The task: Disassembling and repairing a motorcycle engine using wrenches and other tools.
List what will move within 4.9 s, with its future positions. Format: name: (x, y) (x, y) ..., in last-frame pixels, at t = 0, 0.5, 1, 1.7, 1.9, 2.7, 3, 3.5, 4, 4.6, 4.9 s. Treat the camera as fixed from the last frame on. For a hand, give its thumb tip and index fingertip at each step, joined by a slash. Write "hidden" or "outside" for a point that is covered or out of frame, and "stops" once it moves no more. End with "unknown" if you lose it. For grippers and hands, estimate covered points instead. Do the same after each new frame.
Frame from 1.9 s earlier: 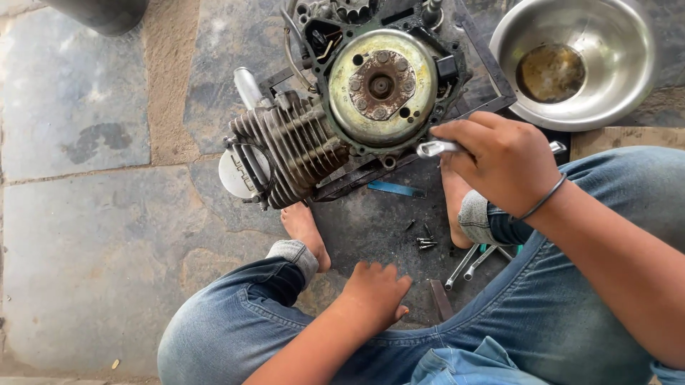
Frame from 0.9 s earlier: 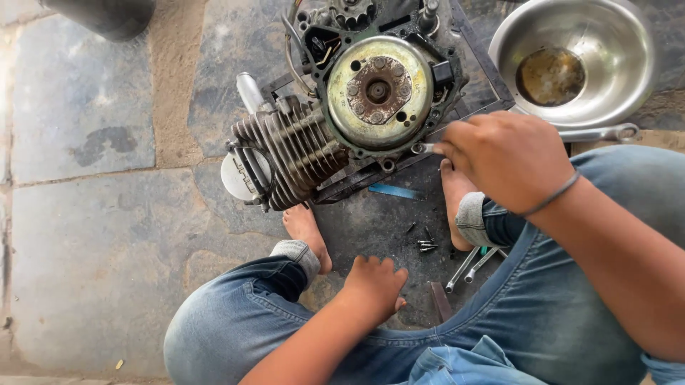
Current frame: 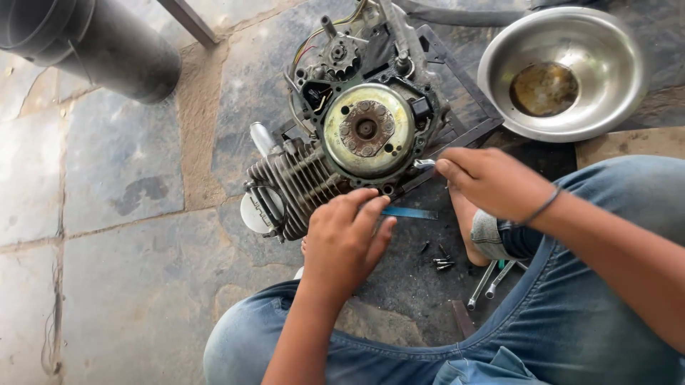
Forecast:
long silver ring wrench: (476, 174) (509, 157) (456, 210) (456, 219) (436, 225) (471, 178) (458, 218) (451, 223) (497, 169) (460, 223) (485, 178)
left hand: (395, 224)/(387, 199) (409, 195)/(420, 166) (412, 201)/(428, 161) (416, 199)/(417, 165) (412, 200)/(416, 162) (410, 194)/(412, 166) (411, 197)/(414, 166) (404, 196)/(412, 168) (402, 192)/(409, 162) (417, 195)/(420, 163) (421, 201)/(423, 166)
right hand: (439, 167)/(438, 175) (440, 169)/(439, 162) (437, 177)/(430, 184) (425, 188)/(428, 191) (425, 206)/(417, 210) (435, 164)/(443, 172) (424, 179)/(429, 188) (421, 181)/(410, 193) (438, 160)/(443, 159) (435, 185)/(426, 186) (441, 165)/(443, 168)

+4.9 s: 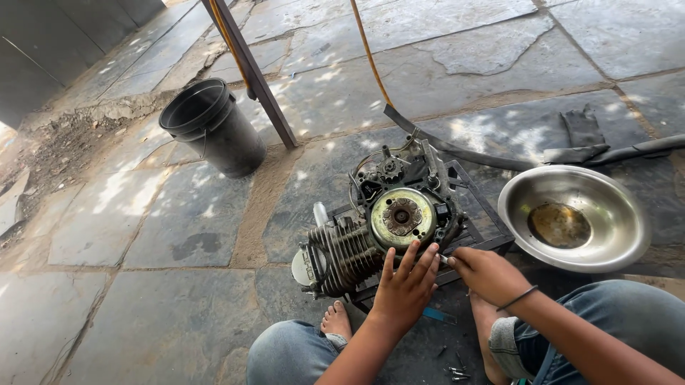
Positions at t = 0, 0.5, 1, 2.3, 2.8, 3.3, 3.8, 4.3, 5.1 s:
long silver ring wrench: (487, 278) (497, 253) (439, 316) (464, 321) (500, 266) (450, 318) (482, 297) (499, 267) (456, 316)
right hand: (451, 261)/(454, 265) (442, 253)/(454, 249) (437, 284)/(432, 283) (439, 271)/(433, 285) (445, 259)/(455, 259) (435, 274)/(433, 279) (446, 271)/(452, 278) (440, 254)/(454, 261) (437, 280)/(432, 289)

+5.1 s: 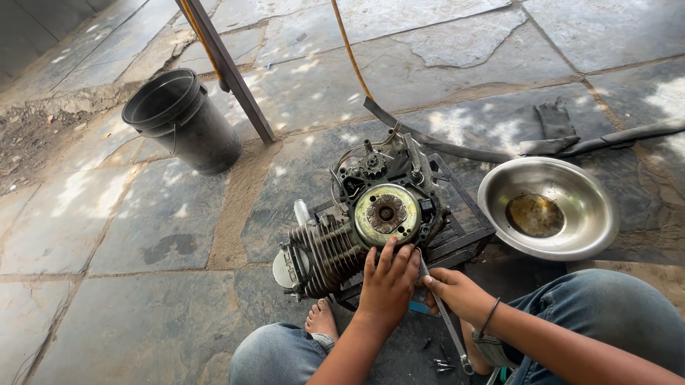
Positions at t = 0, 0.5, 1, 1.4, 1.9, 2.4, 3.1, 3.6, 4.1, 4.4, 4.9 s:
long silver ring wrench: (444, 312) (484, 265) (438, 319) (480, 271) (455, 300) (473, 263) (453, 302) (475, 249) (457, 255) (460, 289) (450, 224)
left hand: (415, 274)/(415, 249) (407, 273)/(414, 250) (411, 272)/(419, 246) (395, 262)/(400, 239) (395, 268)/(408, 244) (390, 267)/(407, 244) (378, 263)/(394, 239) (371, 267)/(380, 241) (380, 270)/(377, 240) (378, 268)/(369, 239) (381, 272)/(371, 241)
right hand: (424, 277)/(419, 286) (428, 255)/(435, 252) (423, 281)/(418, 288) (434, 251)/(440, 262) (416, 264)/(422, 269) (424, 253)/(433, 255) (422, 271)/(426, 282) (423, 256)/(438, 254) (417, 252)/(434, 261) (436, 252)/(433, 271) (429, 231)/(429, 232)

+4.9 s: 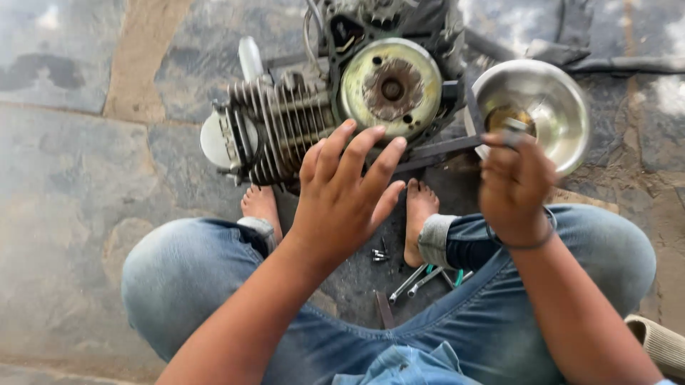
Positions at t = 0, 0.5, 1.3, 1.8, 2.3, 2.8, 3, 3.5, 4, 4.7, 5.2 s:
long silver ring wrench: (514, 137) (555, 153) (463, 185) (454, 185) (514, 189) (496, 194) (477, 168) (502, 187) (484, 169) (466, 173) (472, 154)
left hand: (396, 187)/(400, 143) (424, 195)/(424, 150) (467, 234)/(464, 236) (410, 269)/(409, 244) (378, 293)/(381, 266) (379, 298)/(382, 274) (376, 305)/(381, 279) (381, 306)/(381, 284) (373, 299)/(376, 282) (373, 311)/(375, 284) (370, 308)/(374, 278)
right hand: (479, 140)/(472, 141) (532, 162)/(510, 165) (456, 182)/(432, 190) (447, 188)/(447, 200) (470, 174)/(468, 182) (462, 162)/(464, 176) (470, 164)/(467, 164) (465, 159)/(471, 175) (474, 163)/(478, 179) (477, 165)/(489, 172) (477, 173)/(470, 157)

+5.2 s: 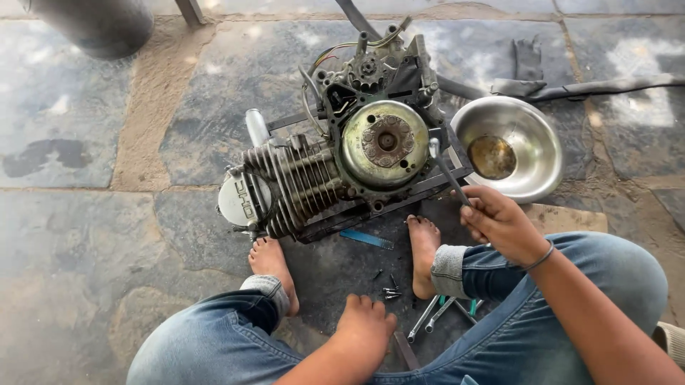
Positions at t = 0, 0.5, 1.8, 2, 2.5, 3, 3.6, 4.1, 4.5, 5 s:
long silver ring wrench: (458, 192) (466, 232) (449, 240) (457, 221) (478, 211) (429, 256) (480, 197) (486, 191) (457, 236) (488, 194)
left hand: (382, 352)/(382, 321) (382, 344)/(379, 312) (407, 249)/(393, 208) (406, 247)/(388, 209) (394, 244)/(373, 217) (392, 239)/(372, 221) (385, 241)/(368, 214) (382, 246)/(364, 220) (379, 246)/(360, 225) (378, 247)/(359, 226)
right hand: (465, 209)/(456, 195) (445, 216)/(441, 220) (423, 218)/(414, 227) (427, 204)/(427, 205) (423, 201)/(436, 206) (409, 222)/(418, 236) (415, 196)/(441, 201) (413, 194)/(439, 188) (426, 204)/(419, 207) (425, 194)/(441, 193)

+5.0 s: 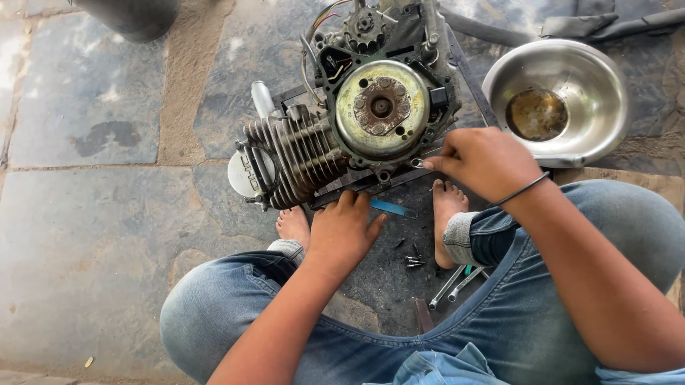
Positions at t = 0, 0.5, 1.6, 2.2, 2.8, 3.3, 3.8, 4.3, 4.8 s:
long silver ring wrench: (498, 163) (457, 211) (480, 171) (476, 177) (455, 180) (446, 182) (455, 171) stops
left hand: (382, 219)/(364, 199) (382, 222)/(364, 204) (382, 227)/(364, 207) (383, 228)/(365, 209) (428, 226)/(414, 194) (427, 216)/(410, 170) (414, 205)/(410, 183) (417, 184)/(408, 192) (416, 184)/(408, 189)
right hand: (427, 164)/(447, 162) (416, 179)/(431, 190) (426, 168)/(438, 170) (438, 157)/(439, 173) unknown

